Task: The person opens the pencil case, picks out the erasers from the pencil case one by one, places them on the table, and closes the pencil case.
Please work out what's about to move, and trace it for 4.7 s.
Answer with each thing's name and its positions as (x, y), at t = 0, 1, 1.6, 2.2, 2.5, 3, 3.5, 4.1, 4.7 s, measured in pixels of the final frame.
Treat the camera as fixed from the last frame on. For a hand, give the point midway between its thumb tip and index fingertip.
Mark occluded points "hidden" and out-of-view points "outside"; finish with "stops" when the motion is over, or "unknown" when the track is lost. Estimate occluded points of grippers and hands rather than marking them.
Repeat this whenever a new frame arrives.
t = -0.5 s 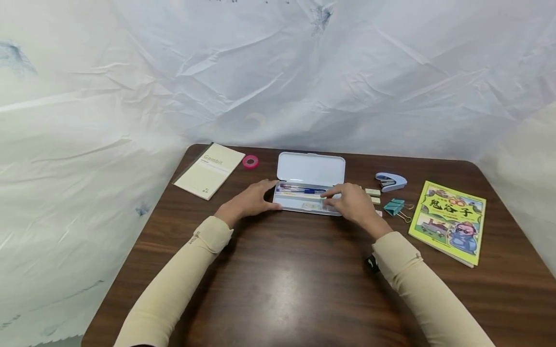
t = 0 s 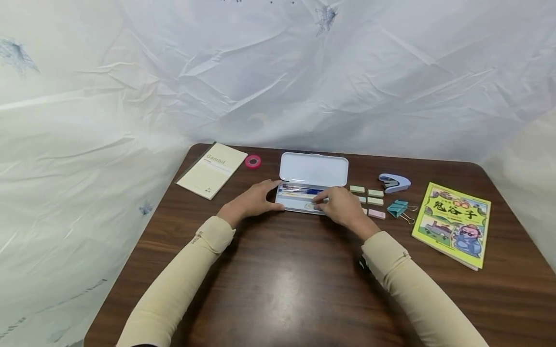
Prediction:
pale cream eraser: (313, 206) (312, 205) (312, 205) (332, 200) (354, 209) (358, 220) stops
right hand: (316, 205) (315, 205) (316, 205) (337, 200) (358, 209) (363, 220) (362, 219) (358, 210) (340, 208)

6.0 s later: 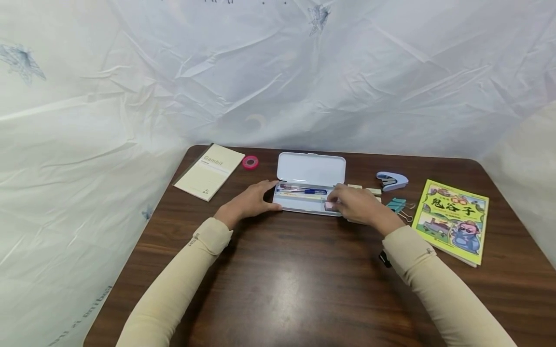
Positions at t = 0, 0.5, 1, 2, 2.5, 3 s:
pink eraser: (331, 205) (346, 205) (375, 215) (378, 222) stops
right hand: (333, 206) (347, 207) (377, 218) (380, 223) (378, 219) (360, 195)

